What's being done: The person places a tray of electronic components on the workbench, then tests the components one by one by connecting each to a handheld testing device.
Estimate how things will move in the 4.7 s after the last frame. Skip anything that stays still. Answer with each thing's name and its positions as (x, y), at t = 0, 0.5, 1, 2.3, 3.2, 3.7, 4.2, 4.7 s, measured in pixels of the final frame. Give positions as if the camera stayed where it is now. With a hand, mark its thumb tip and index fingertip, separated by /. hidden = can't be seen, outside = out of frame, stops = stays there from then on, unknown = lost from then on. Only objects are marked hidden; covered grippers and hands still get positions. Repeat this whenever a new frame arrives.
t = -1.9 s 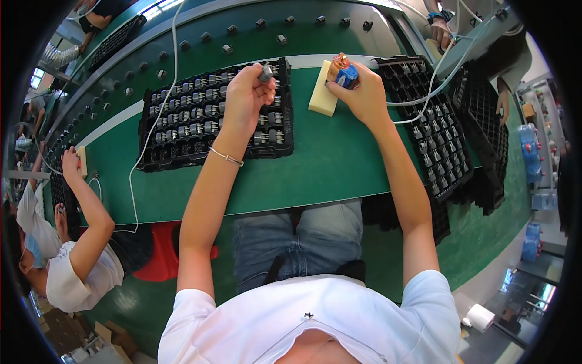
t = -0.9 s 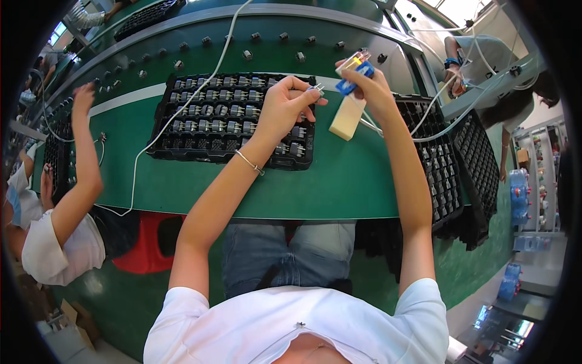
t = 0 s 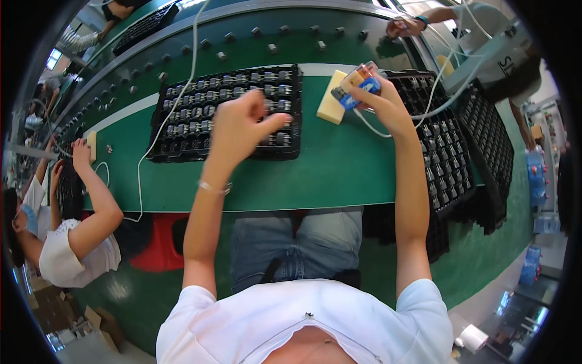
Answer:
blue handheld testing device: (359, 87) (350, 84) (351, 83) (336, 36) (340, 86) (339, 94) (364, 81) (350, 84)
small gray electronic component: (338, 93) hidden hidden hidden (307, 49) stops
small gray electronic component: hidden hidden (281, 96) (283, 82) (312, 94) (317, 101) (347, 88) hidden
left hand: (284, 120)/(254, 120) (235, 137)/(220, 142) (273, 89)/(268, 94) (289, 78)/(294, 79) (316, 103)/(311, 95) (322, 109)/(317, 100) (259, 130)/(233, 135) (250, 133)/(235, 136)
right hand: (350, 91)/(345, 80) (339, 94)/(349, 78) (337, 93)/(351, 76) (327, 43)/(338, 39) (333, 87)/(327, 82) (336, 92)/(324, 89) (352, 85)/(352, 77) (338, 94)/(351, 79)

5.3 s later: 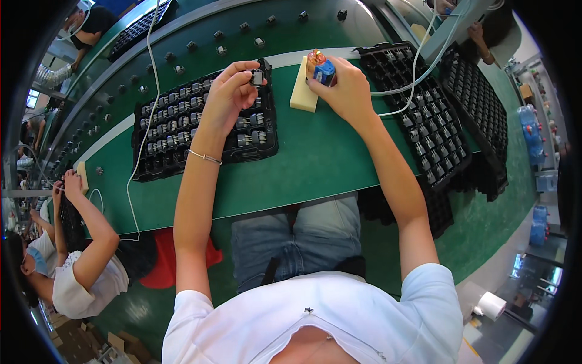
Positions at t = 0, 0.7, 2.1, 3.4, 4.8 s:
blue handheld testing device: (321, 68) (302, 22) (311, 79) (324, 70) (304, 16)
small gray electronic component: (256, 77) (241, 74) (287, 93) hidden hidden
small gray electronic component: hidden hidden hidden (272, 87) (265, 77)
left hand: (248, 71)/(257, 68) (251, 73)/(251, 69) (277, 102)/(263, 100) (265, 84)/(261, 88) (260, 77)/(260, 77)
right hand: (311, 82)/(321, 63) (293, 33)/(304, 24) (309, 77)/(300, 75) (310, 81)/(323, 62) (294, 28)/(306, 22)

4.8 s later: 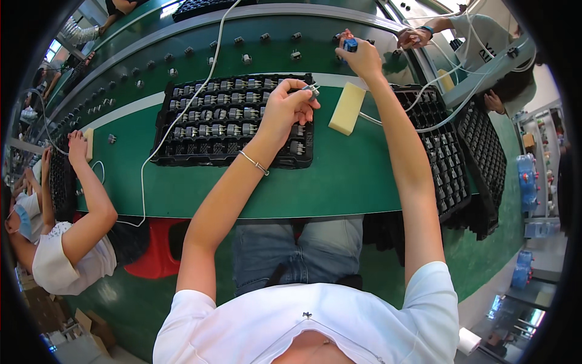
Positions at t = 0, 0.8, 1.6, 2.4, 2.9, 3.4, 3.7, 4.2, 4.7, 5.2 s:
blue handheld testing device: (348, 43) (352, 106) (361, 97) (359, 96) (359, 77) (342, 46) (347, 71) (352, 105) (353, 108) (371, 98)
small gray electronic component: (311, 92) (345, 116) hidden hidden hidden hidden hidden (348, 65) stops
small gray electronic component: hidden hidden hidden (300, 83) (292, 92) (294, 83) (307, 86) (331, 111) (333, 113) (353, 105)
left hand: (307, 91)/(306, 91) (338, 119)/(325, 109) (290, 146)/(278, 147) (293, 78)/(297, 81) (286, 77)/(291, 89) (289, 80)/(295, 82) (309, 94)/(307, 84) (331, 123)/(326, 112) (335, 123)/(327, 113) (234, 120)/(211, 125)
right hand: (337, 52)/(348, 48) (356, 98)/(339, 100) (348, 103)/(360, 91) (345, 106)/(358, 90) (346, 84)/(354, 78) (335, 53)/(345, 47) (336, 69)/(331, 63) (347, 105)/(337, 99) (348, 106)/(337, 102) (360, 103)/(363, 96)

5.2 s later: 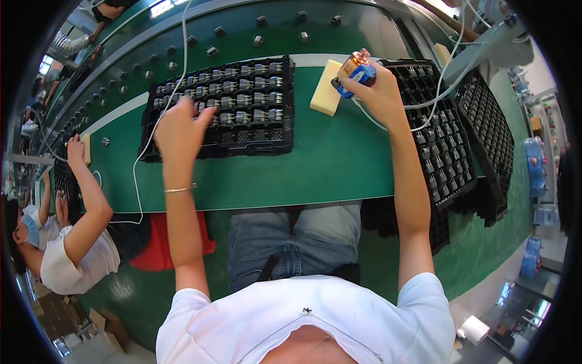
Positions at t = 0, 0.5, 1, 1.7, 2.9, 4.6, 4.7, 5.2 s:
blue handheld testing device: (356, 74) (349, 73) (346, 71) (346, 73) (342, 53) (352, 72) (352, 72) (342, 72)
small gray electronic component: (336, 83) hidden hidden hidden hidden (244, 40) stops
small gray electronic component: hidden hidden (203, 93) (266, 79) (262, 80) (330, 80) (331, 81) hidden
left hand: (212, 111)/(190, 118) (163, 123)/(153, 132) (198, 90)/(197, 91) (259, 69)/(272, 74) (258, 70)/(272, 80) (241, 90)/(220, 99) (197, 104)/(178, 119) (167, 123)/(157, 133)
right hand: (343, 80)/(347, 72) (335, 82)/(347, 68) (334, 82)/(346, 69) (333, 84)/(346, 71) (329, 61)/(338, 53) (338, 76)/(344, 63) (339, 76)/(351, 58) (331, 83)/(341, 60)

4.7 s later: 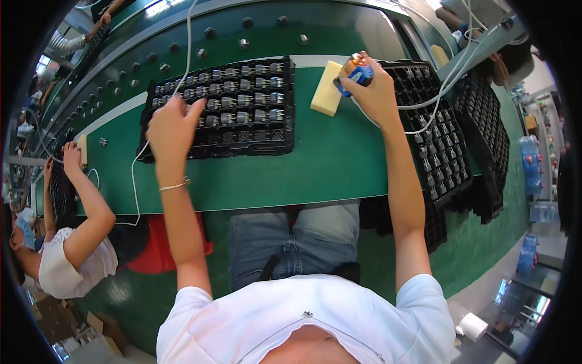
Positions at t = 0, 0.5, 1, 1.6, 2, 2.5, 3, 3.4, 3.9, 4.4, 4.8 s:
blue handheld testing device: (356, 74) (346, 74) (347, 74) (348, 62) (333, 25) (323, 65) (328, 84) (358, 74) (352, 76) stops
small gray electronic component: (337, 83) hidden hidden hidden hidden (288, 35) stops
small gray electronic component: hidden hidden (249, 91) (282, 73) (280, 70) (293, 74) (302, 96) (339, 81) hidden hidden hidden
small gray electronic component: hidden hidden hidden hidden hidden hidden hidden hidden (176, 107) (269, 103) (263, 98)
left hand: (203, 103)/(183, 116) (171, 121)/(160, 131) (229, 84)/(231, 88) (273, 66)/(286, 67) (278, 66)/(282, 67) (299, 80)/(290, 77) (305, 100)/(292, 91) (174, 101)/(160, 108) (169, 99)/(161, 103) (261, 92)/(264, 97) (255, 90)/(270, 86)
right hand: (343, 78)/(355, 60) (335, 84)/(346, 63) (336, 85)/(345, 65) (334, 70)/(343, 59) (323, 34)/(335, 26) (314, 65)/(312, 61) (328, 82)/(315, 76) (344, 75)/(354, 64) (336, 83)/(351, 67) stops

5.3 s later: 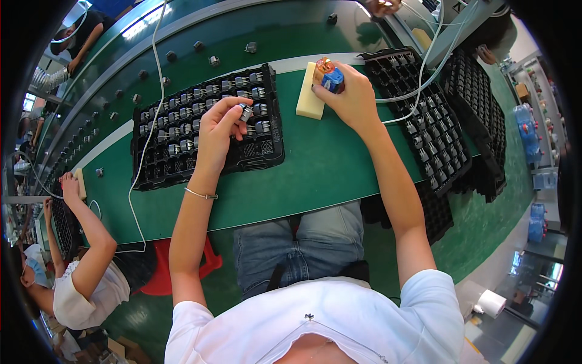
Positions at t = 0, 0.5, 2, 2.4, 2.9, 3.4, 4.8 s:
blue handheld testing device: (330, 76) (329, 73) (281, 93) (290, 96) (334, 69) (332, 76) (318, 49)
small gray electronic component: (245, 113) (243, 113) (259, 112) (270, 113) (312, 79) hidden hidden
left hand: (239, 106)/(250, 102) (238, 104)/(246, 105) (260, 121)/(248, 113) (266, 127)/(255, 114) (191, 114)/(175, 120) (161, 129)/(154, 137) (226, 105)/(235, 111)
right hand: (316, 88)/(328, 70) (314, 85)/(325, 68) (271, 99)/(262, 93) (279, 103)/(268, 97) (320, 75)/(317, 67) (317, 87)/(328, 68) (305, 62)/(314, 49)

